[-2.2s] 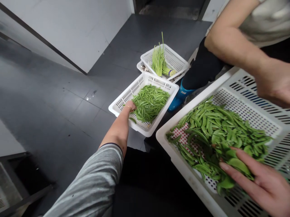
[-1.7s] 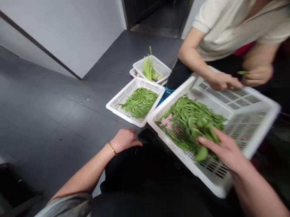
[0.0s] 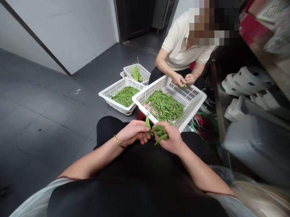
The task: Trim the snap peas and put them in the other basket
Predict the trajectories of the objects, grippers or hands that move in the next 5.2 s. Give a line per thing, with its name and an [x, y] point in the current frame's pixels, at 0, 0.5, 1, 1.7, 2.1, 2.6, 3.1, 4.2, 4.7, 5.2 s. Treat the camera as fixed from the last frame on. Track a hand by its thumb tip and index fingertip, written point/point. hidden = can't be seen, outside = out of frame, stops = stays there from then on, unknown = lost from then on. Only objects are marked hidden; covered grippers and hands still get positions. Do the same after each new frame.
handful of untrimmed snap peas: [160, 133] [187, 111] [149, 133] [152, 120] [150, 124] [161, 121] [154, 130] [151, 124] [147, 129] [157, 119]
handful of trimmed snap peas: hidden hidden hidden [124, 112] [134, 116] [128, 110] [137, 118] [123, 118] [132, 119] [134, 112]
left hand: [151, 129]/[150, 131] [150, 130]/[145, 138] [148, 128]/[147, 132] [131, 109]/[129, 109] [144, 118]/[144, 113] [135, 111]/[136, 112] [144, 118]/[144, 122] [129, 113]/[130, 114] [142, 121]/[141, 120] [141, 109]/[139, 111]
right hand: [156, 132]/[154, 128] [170, 118]/[173, 113] [151, 132]/[146, 128] [146, 126]/[147, 123] [144, 133]/[143, 128] [151, 128]/[152, 125] [146, 132]/[147, 128] [145, 129]/[145, 125] [145, 138]/[143, 134] [153, 120]/[151, 121]

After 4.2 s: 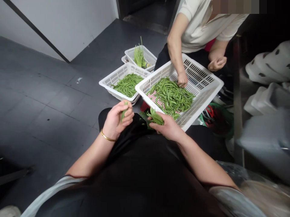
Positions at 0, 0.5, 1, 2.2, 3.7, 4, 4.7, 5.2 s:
handful of untrimmed snap peas: [156, 118] [152, 124] [163, 113] [172, 103] [152, 118] [157, 112] [150, 120] [159, 116]
handful of trimmed snap peas: [123, 112] [134, 114] [137, 104] [149, 106] [139, 122] [141, 116] [136, 113] [123, 114]
left hand: [130, 107]/[132, 107] [146, 117]/[146, 115] [145, 102]/[142, 104] [158, 104]/[153, 109] [148, 128]/[144, 123] [151, 116]/[145, 121] [140, 109]/[139, 111] [125, 103]/[124, 109]
right hand: [150, 124]/[149, 119] [150, 134]/[147, 130] [160, 114]/[157, 114] [162, 106]/[163, 108] [148, 124]/[153, 126] [152, 115]/[153, 116] [150, 118]/[149, 116] [154, 122]/[153, 118]

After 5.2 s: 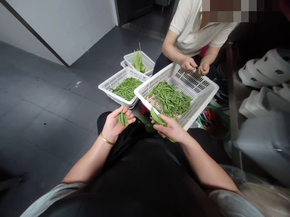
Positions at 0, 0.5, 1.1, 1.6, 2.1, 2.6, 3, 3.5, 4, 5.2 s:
handful of untrimmed snap peas: [158, 119] [155, 123] [156, 121] [174, 113] [157, 115] [164, 117] [157, 122] [166, 121] [156, 123] [151, 123]
handful of trimmed snap peas: [122, 118] [128, 110] [139, 117] [116, 109] [136, 127] [110, 114] [127, 114] [123, 108] [130, 111] [139, 122]
left hand: [124, 107]/[123, 113] [142, 111]/[141, 110] [151, 123]/[148, 125] [130, 108]/[127, 109] [146, 128]/[143, 130] [114, 106]/[113, 112] [141, 118]/[140, 115] [138, 107]/[134, 109] [142, 111]/[137, 114] [151, 125]/[147, 128]
right hand: [153, 125]/[152, 122] [153, 128]/[154, 127] [152, 121]/[152, 124] [163, 117]/[164, 115] [151, 118]/[153, 121] [156, 122]/[157, 121] [152, 127]/[151, 123] [159, 125]/[160, 126] [151, 126]/[154, 130] [150, 123]/[150, 125]

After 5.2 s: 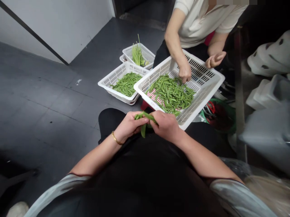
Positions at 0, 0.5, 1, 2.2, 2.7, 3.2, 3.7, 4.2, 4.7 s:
handful of trimmed snap peas: [139, 118] [125, 113] [123, 111] [142, 109] [129, 107] [126, 112] [153, 118] [136, 118] [133, 127]
left hand: [151, 121]/[148, 124] [136, 110]/[135, 110] [138, 109]/[138, 109] [151, 99]/[147, 106] [141, 105]/[139, 107] [136, 105]/[132, 111] [163, 124]/[155, 124] [148, 115]/[142, 116] [142, 132]/[136, 132]
right hand: [150, 119]/[151, 121] [152, 124]/[150, 119] [160, 117]/[158, 118] [161, 104]/[158, 105] [150, 120]/[150, 124] [155, 119]/[150, 115] [159, 101]/[158, 102] [152, 120]/[152, 116] [168, 111]/[165, 109]

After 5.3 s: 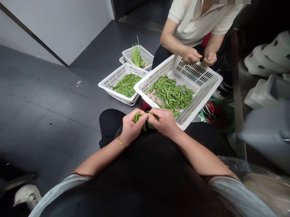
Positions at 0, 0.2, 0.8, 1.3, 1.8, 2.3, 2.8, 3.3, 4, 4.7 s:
handful of trimmed snap peas: [138, 119] [120, 106] [154, 123] [136, 120] [135, 125] [142, 131] [105, 113] [149, 121] [140, 119] [137, 125]
left hand: [146, 114]/[143, 118] [126, 98]/[125, 103] [157, 125]/[152, 128] [146, 115]/[144, 121] [141, 129]/[142, 131] [149, 140]/[144, 138] [107, 100]/[106, 106] [158, 126]/[152, 123] [150, 121]/[145, 121] [147, 121]/[143, 123]
right hand: [150, 115]/[156, 123] [149, 118]/[156, 125] [163, 96]/[161, 104] [151, 122]/[151, 123] [175, 106]/[172, 108] [147, 131]/[151, 133] [150, 123]/[149, 121] [158, 101]/[157, 106] [148, 117]/[153, 124] [145, 136]/[148, 140]

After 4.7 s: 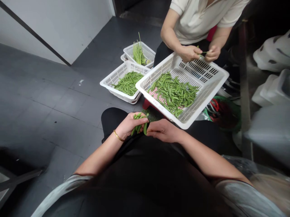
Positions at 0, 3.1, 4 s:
handful of trimmed snap peas: [139, 124] [106, 96] [133, 121]
left hand: [149, 120]/[145, 122] [110, 96]/[113, 98] [141, 115]/[138, 115]
right hand: [147, 135]/[150, 139] [145, 115]/[147, 115] [138, 122]/[142, 121]

